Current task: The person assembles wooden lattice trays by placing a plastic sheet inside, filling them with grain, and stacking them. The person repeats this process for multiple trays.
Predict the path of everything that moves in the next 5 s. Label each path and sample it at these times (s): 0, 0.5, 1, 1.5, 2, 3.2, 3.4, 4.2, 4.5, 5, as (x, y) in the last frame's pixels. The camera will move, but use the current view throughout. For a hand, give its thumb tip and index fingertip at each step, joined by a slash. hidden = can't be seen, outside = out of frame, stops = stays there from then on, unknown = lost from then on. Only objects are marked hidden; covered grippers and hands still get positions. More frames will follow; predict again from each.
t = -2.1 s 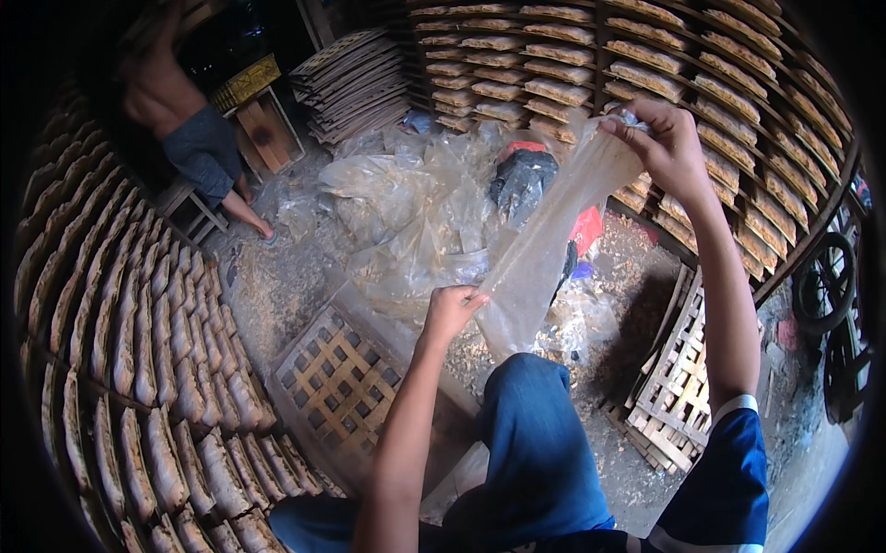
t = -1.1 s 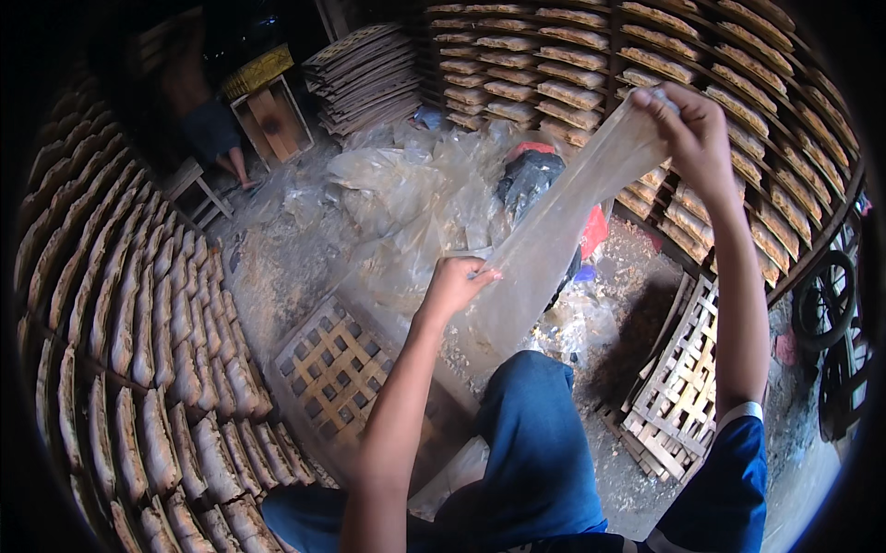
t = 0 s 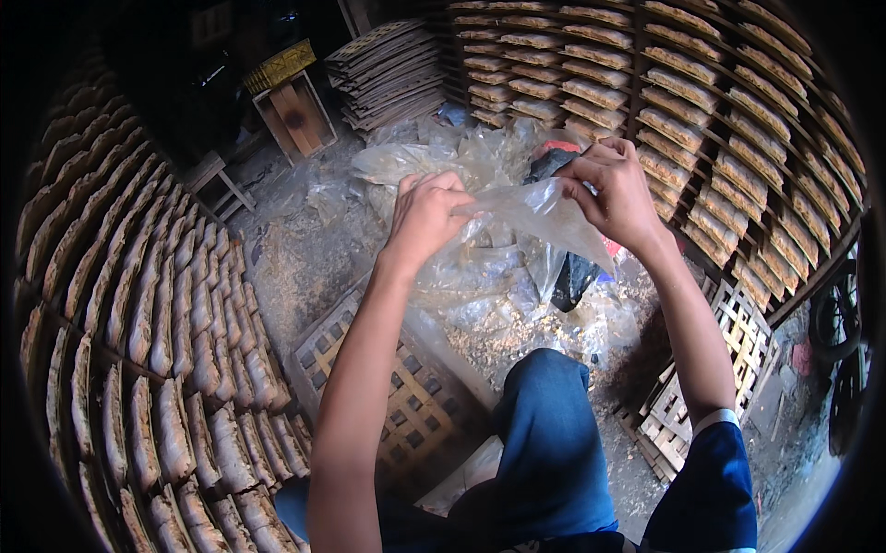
clear plastic sheet: (533, 221) (565, 227) (546, 241) (549, 273) (552, 277) (637, 225) (659, 233) (617, 271) (550, 291) (505, 306)
left hand: (474, 214)/(465, 208) (529, 179)/(527, 171) (527, 196)/(524, 186) (554, 237)/(544, 182) (569, 213)/(557, 196) (555, 268)/(521, 207) (557, 258)/(536, 208) (534, 207)/(519, 222) (570, 222)/(541, 223) (561, 222)/(530, 213)
right hand: (571, 183)/(570, 179) (614, 201)/(627, 115) (641, 235)/(643, 199) (614, 211)/(609, 199) (597, 194)/(582, 176) (723, 103)/(711, 88) (786, 111)/(770, 92) (719, 206)/(732, 168) (544, 263)/(539, 219) (519, 265)/(523, 243)

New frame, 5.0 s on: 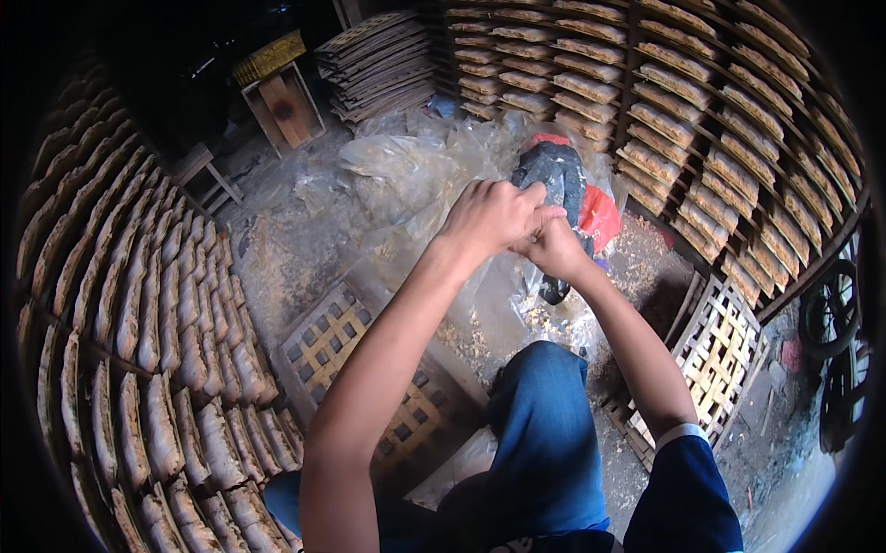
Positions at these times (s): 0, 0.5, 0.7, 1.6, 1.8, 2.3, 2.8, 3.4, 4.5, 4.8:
clear plastic sheet: (491, 297) (514, 288) (495, 273) (280, 305) (251, 329) (236, 393) (345, 380) (360, 385) (381, 390) (381, 390)
wooden lattice tray: (706, 366) (706, 366) (706, 366) (706, 366) (706, 366) (706, 366) (706, 366) (706, 366) (706, 366) (721, 381)
left hand: (549, 213)/(518, 203) (539, 199)/(497, 190) (523, 186)/(477, 178) (364, 397)/(279, 353) (336, 368)/(266, 347) (169, 346)/(174, 338) (252, 357)/(260, 360) (304, 365)/(294, 365) (322, 354)/(320, 340) (328, 334)/(329, 317)
right hand: (506, 255)/(510, 233) (507, 248)/(511, 214) (532, 257)/(536, 239) (312, 132)/(302, 143) (287, 104)/(264, 121) (347, 127)/(350, 139) (340, 243)/(355, 249) (405, 352)/(415, 341) (636, 424)/(663, 397) (650, 417)/(667, 400)

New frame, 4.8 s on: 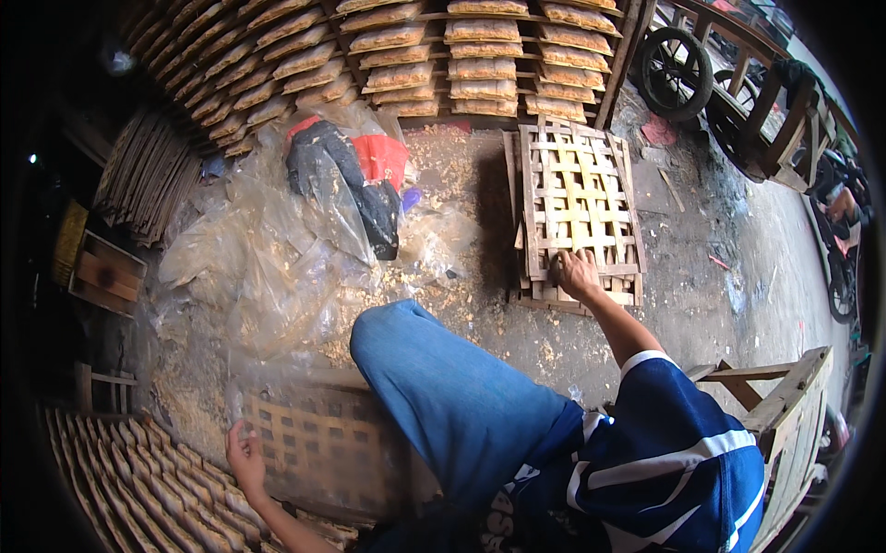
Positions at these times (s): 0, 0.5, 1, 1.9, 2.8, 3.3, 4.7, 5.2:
wooden lattice tray: (581, 205) (604, 90) (299, 107) (176, 333) (184, 380) (178, 392) (190, 389) (157, 443)
left hand: (249, 438)/(238, 424) (236, 441)/(223, 426) (241, 446)/(207, 439) (243, 439)/(228, 429) (239, 447)/(241, 448) (232, 451)/(239, 453) (205, 465)/(211, 453) (194, 536)/(191, 520)
right hand: (554, 277)/(556, 252) (612, 52)/(608, 42) outside (67, 290)/(64, 246) (284, 447)/(264, 440) (278, 448)/(263, 447) (330, 375)/(336, 356) (336, 386)/(331, 371)

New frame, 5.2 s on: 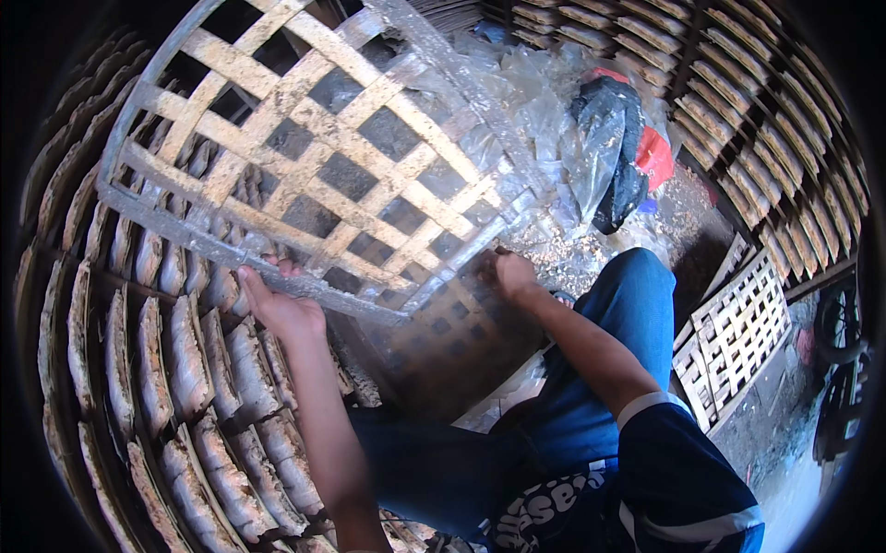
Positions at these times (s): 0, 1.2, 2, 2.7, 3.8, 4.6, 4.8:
wooden lattice tray: (325, 159) (458, 145) (426, 155) (443, 177) (438, 184) (437, 180) (446, 177)
left hand: (236, 270)/(250, 255) (378, 236)/(398, 236) (339, 239)/(361, 241) (358, 254)/(380, 255) (362, 252)/(385, 255) stops
right hand: (481, 274)/(488, 261) (427, 289)/(427, 278) (493, 213)/(488, 227) (575, 176)/(578, 151) (539, 171)/(543, 169) (647, 165)/(655, 149) (628, 155)/(639, 133)

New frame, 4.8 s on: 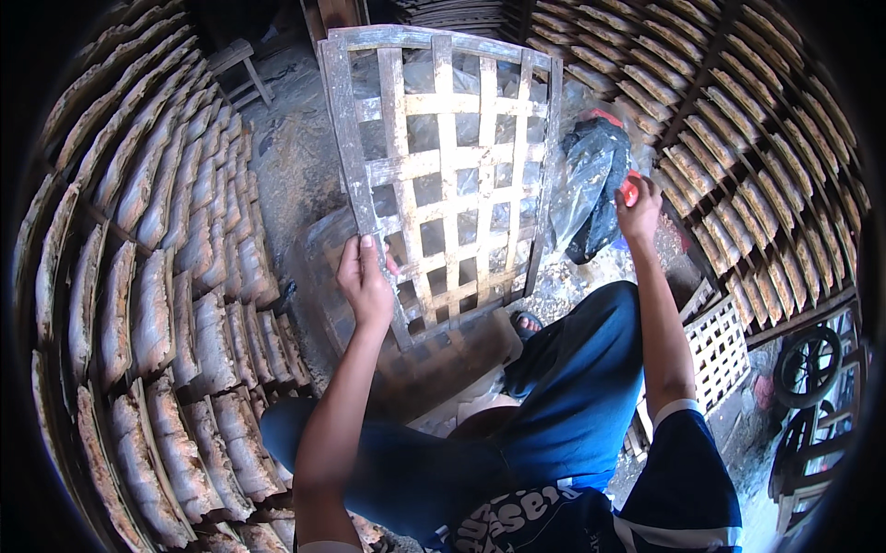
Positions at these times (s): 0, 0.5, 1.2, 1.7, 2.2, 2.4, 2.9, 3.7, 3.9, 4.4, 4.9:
wooden lattice tray: (450, 180) (452, 171) (463, 174) (471, 174) (467, 172) (472, 175) (448, 185) (439, 184) (412, 185) (374, 160) (401, 120)
left hand: (359, 239)/(378, 247) (362, 242)/(380, 248) (370, 246)/(390, 245) (376, 244)/(395, 249) (377, 239)/(398, 248) (380, 237)/(400, 247) (362, 236)/(382, 243) (348, 236)/(368, 241) (311, 228)/(329, 235) (247, 229)/(264, 213) outside
right hand: (612, 192)/(625, 174) (410, 254)/(409, 224) (404, 251)/(404, 239) (408, 247)/(408, 237) (410, 242)/(411, 231) (413, 239)/(414, 229) (603, 153)/(607, 143) (625, 159)/(625, 166) (567, 171)/(594, 155) (520, 161)/(506, 186) (549, 160)/(534, 185)

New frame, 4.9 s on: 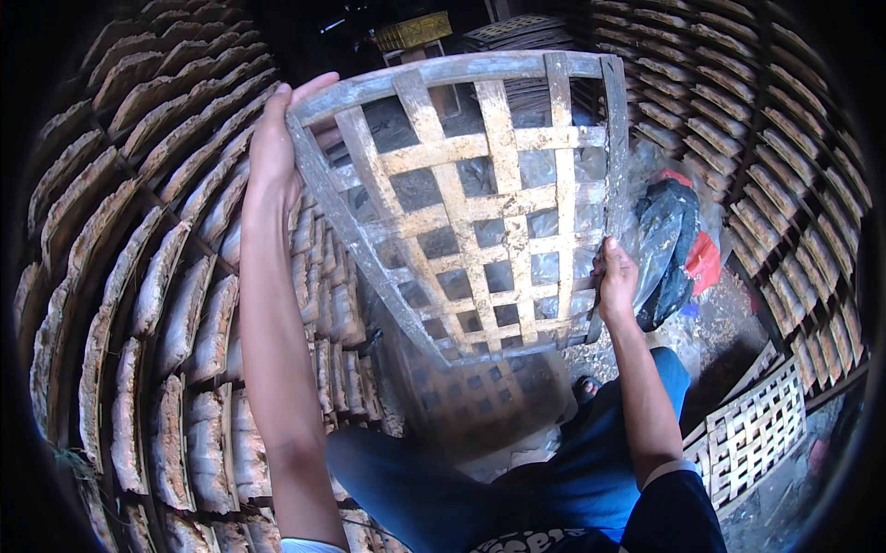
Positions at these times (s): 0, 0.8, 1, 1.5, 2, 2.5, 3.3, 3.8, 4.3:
wooden lattice tray: (478, 210) (495, 221) (492, 217) (452, 258) (455, 328) (472, 352) (477, 354) (474, 351) (473, 361)
left hand: (292, 87)/(340, 83) (281, 104)/(299, 123) (278, 110)/(301, 128) (254, 162)/(294, 172) (381, 336)/(382, 333) (410, 359)/(393, 343) (408, 357)/(394, 350) (421, 361)/(424, 357) (407, 375)/(417, 376)
right hand: (612, 236)/(600, 260) (604, 240)/(604, 265) (610, 236)/(603, 263) (584, 243)/(579, 276) (527, 290)/(529, 303) (531, 337)/(537, 317) (534, 333)/(546, 322) stops

